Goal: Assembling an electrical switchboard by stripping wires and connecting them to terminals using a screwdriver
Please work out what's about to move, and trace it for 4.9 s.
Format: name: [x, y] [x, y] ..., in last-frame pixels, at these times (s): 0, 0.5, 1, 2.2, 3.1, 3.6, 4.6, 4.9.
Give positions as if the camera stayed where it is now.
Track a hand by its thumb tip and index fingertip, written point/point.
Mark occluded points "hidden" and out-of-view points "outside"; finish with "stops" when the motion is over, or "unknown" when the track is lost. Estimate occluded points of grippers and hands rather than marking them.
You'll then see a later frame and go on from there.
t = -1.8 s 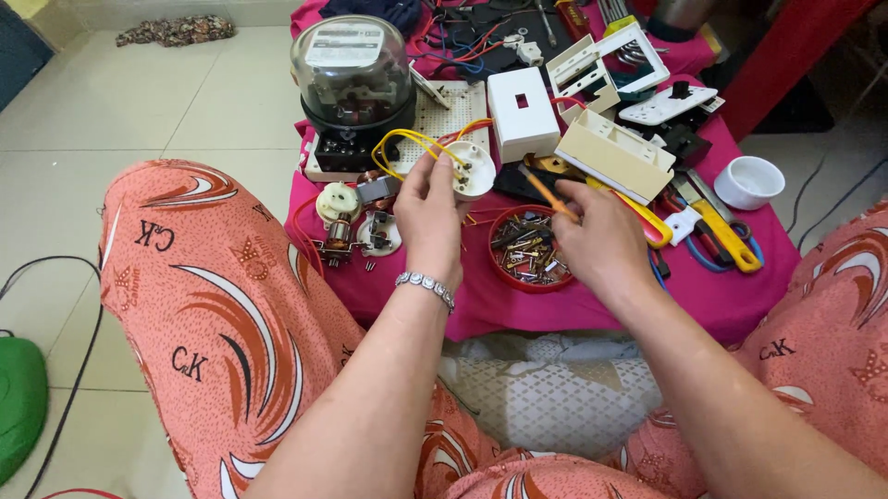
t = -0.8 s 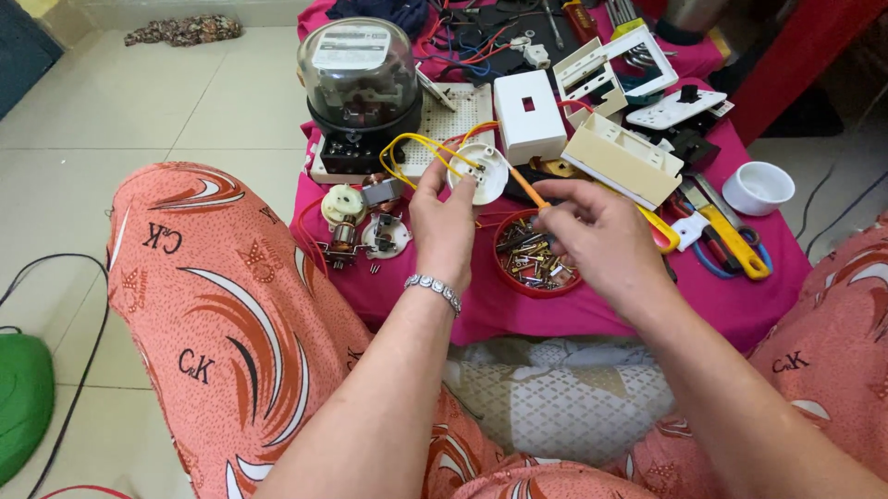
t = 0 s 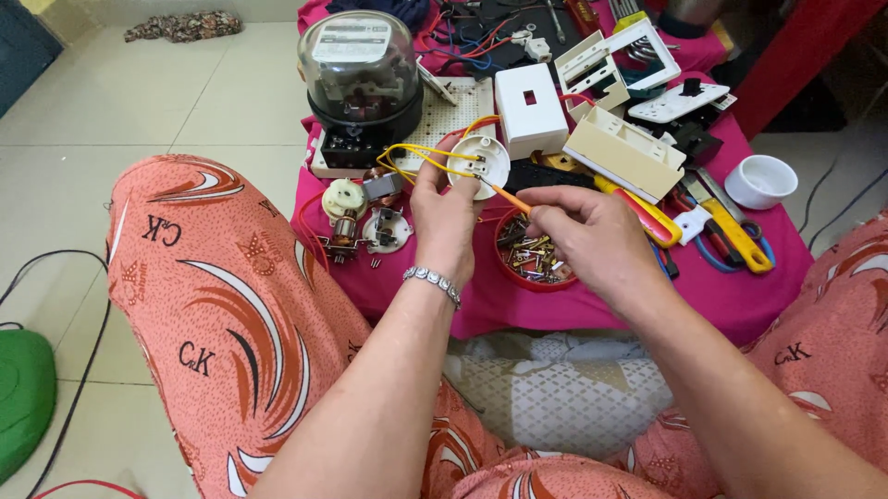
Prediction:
round white lamp holder with yellow wires: [480, 166] [487, 166] [493, 169] [494, 167] [496, 167] [480, 159] [454, 160] [455, 167]
orange tester screwdriver: [527, 209] [538, 216] [534, 210] [533, 208] [524, 205] [558, 192] [561, 196] [553, 202]
left hand: [478, 185]/[458, 130] [479, 189]/[466, 129] [481, 193]/[476, 127] [482, 192]/[478, 127] [487, 190]/[486, 125] [475, 160]/[451, 146] [439, 164]/[434, 115] [435, 164]/[416, 134]
right hand: [537, 221]/[522, 200] [541, 209]/[531, 194] [539, 215]/[531, 197] [534, 222]/[532, 201] [540, 230]/[518, 200] [554, 207]/[547, 178] [548, 214]/[560, 188] [541, 215]/[552, 190]

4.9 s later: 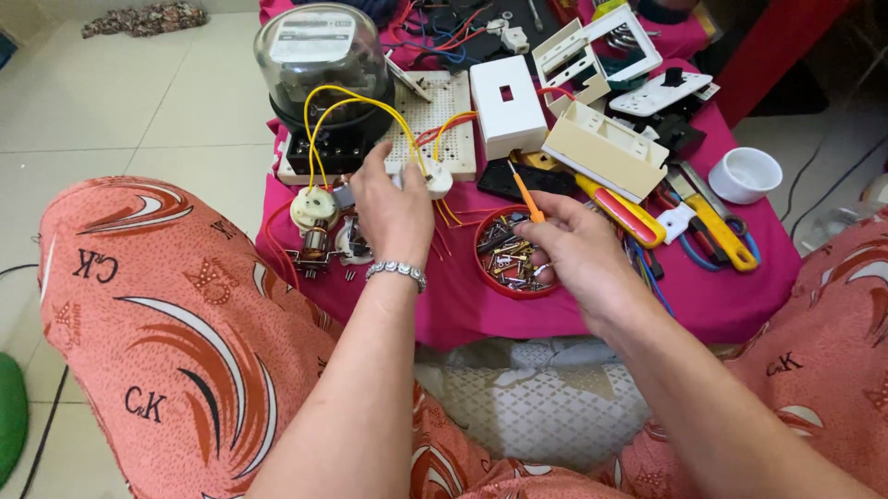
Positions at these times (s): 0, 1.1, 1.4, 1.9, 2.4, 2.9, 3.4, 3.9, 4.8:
round white lamp holder with yellow wires: [431, 177] [430, 208] [420, 210] [424, 214] stops
orange tester screwdriver: [536, 213] [649, 192] [646, 187] [645, 180] [620, 172] [590, 182] [584, 162] [586, 167] [511, 182]
cream plastic switch box: [605, 151] [610, 159] [609, 158] [612, 143] [568, 132] [517, 181] [527, 175] [509, 164] [420, 141]
left hand: [410, 175]/[389, 143] [451, 192]/[447, 151] [472, 222]/[480, 182] [462, 232]/[471, 193] [470, 226]/[440, 144] [499, 220]/[464, 172] [502, 207]/[471, 202] [519, 203]/[444, 130] [423, 153]/[447, 155]
right hand: [522, 229]/[535, 200] [617, 205]/[675, 167] [611, 203]/[664, 174] [610, 196]/[654, 175] [578, 191]/[621, 162] [553, 208]/[577, 155] [538, 168]/[560, 150] [534, 175]/[576, 120] [524, 189]/[504, 151]

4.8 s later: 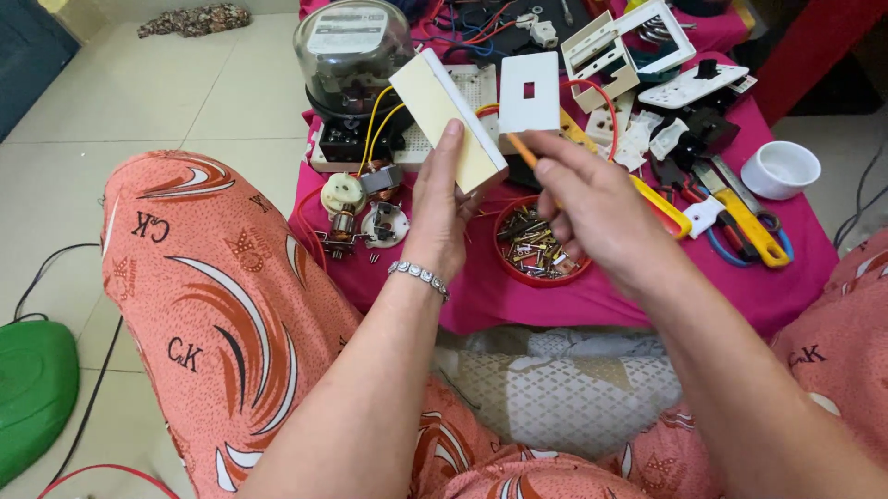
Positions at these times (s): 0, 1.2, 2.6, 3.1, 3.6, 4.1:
orange tester screwdriver: [533, 162] [562, 162] [576, 187] [548, 201] [555, 214] [564, 215]
cream plastic switch box: [447, 121] [524, 136] [462, 150] [481, 159] [476, 155] [482, 135]
left hand: [450, 132]/[473, 137] [530, 146]/[499, 127] [469, 136]/[435, 128] [500, 152]/[456, 127] [506, 164]/[442, 120] [513, 171]/[447, 113]
right hand: [546, 168]/[528, 133] [532, 152]/[558, 150] [569, 152]/[537, 134] [541, 167]/[519, 126] [546, 175]/[520, 134] [559, 178]/[528, 142]

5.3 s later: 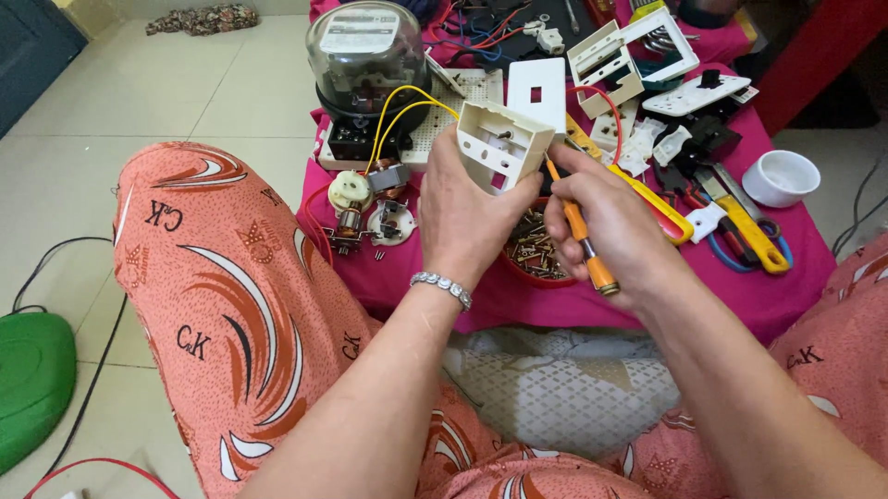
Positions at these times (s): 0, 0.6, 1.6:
cream plastic switch box: [501, 146] [508, 156] [454, 157]
left hand: [536, 178]/[465, 127] [542, 190]/[472, 140] [469, 124]/[425, 146]
right hand: [558, 182]/[560, 145] [563, 181]/[563, 152] [549, 186]/[536, 160]

